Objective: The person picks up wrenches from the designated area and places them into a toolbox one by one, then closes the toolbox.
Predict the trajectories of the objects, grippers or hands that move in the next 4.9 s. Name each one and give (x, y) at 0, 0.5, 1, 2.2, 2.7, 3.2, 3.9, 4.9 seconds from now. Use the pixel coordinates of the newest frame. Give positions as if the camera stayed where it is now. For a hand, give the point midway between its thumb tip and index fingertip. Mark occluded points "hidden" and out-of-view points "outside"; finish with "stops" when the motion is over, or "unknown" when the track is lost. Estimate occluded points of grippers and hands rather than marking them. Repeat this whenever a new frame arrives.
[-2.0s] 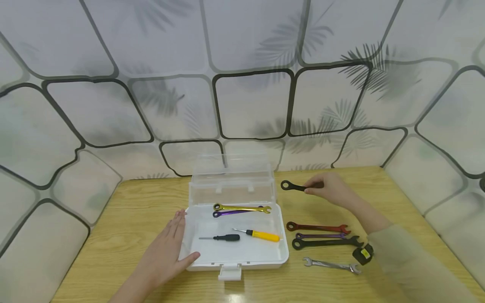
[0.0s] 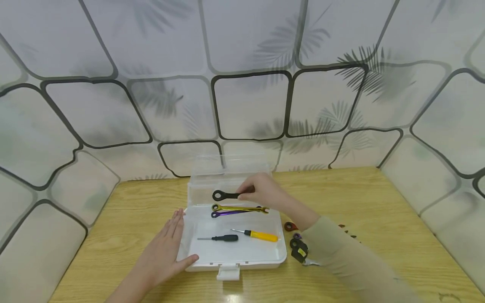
black ratchet wrench: (247, 193) (237, 201) (232, 204) stops
right hand: (238, 197) (228, 204) (224, 208) (232, 201) (243, 196) (258, 193) (280, 193) (301, 209)

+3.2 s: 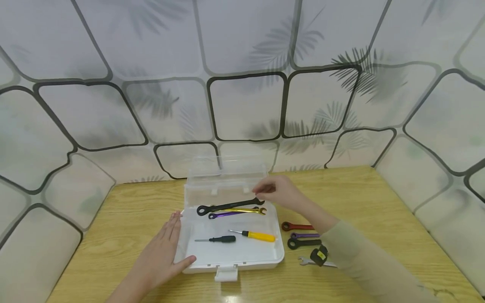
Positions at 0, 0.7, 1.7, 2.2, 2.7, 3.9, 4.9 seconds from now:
red ratchet wrench: (309, 227) (309, 227) (309, 227) (309, 227) (309, 227) (316, 224) (312, 212)
right hand: (255, 194) (277, 193) (298, 209) (305, 217) (306, 223) (306, 229) (306, 214)

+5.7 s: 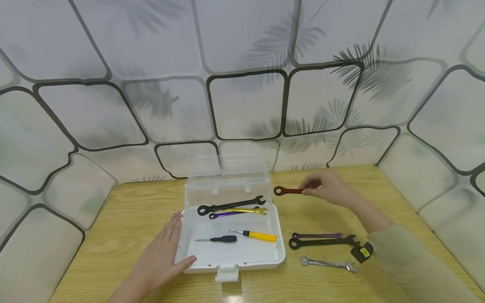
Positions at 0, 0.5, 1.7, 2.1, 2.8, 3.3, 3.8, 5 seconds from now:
red ratchet wrench: (305, 191) (286, 189) (236, 204) (234, 209) stops
right hand: (301, 192) (282, 190) (233, 204) (229, 208) (233, 203) (244, 199) (258, 198) (298, 212)

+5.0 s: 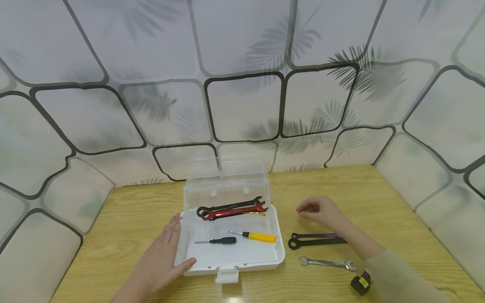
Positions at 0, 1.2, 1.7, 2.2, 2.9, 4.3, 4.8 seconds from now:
small purple ratchet wrench: (316, 236) (316, 236) (316, 235) (318, 233) (310, 218) (276, 193) (262, 193)
right hand: (297, 213) (311, 231) (312, 234) (313, 235) (308, 221) (276, 195) (263, 196)

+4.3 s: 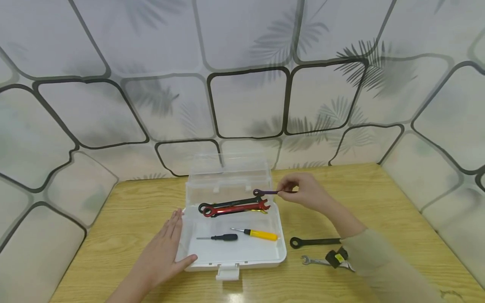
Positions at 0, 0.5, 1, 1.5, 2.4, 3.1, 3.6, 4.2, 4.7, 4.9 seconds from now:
small purple ratchet wrench: (278, 193) (264, 192) (252, 193) (241, 198) (232, 204) (234, 202) (236, 192) stops
right hand: (279, 194) (265, 194) (253, 195) (243, 199) (234, 204) (234, 202) (238, 202) (250, 203) (259, 206) (263, 207)

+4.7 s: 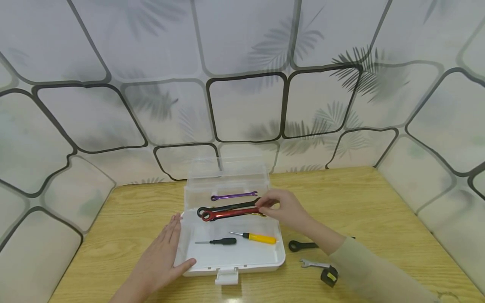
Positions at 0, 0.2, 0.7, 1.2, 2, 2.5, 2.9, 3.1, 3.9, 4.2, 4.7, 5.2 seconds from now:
black ratchet wrench: (314, 245) (314, 245) (314, 245) (314, 245) (314, 245) (314, 245) (314, 245) (314, 245) (327, 245) stops
right hand: (258, 208) (262, 210) (277, 212) (291, 214) (305, 221) (307, 228) (308, 231) (309, 234) (309, 242) stops

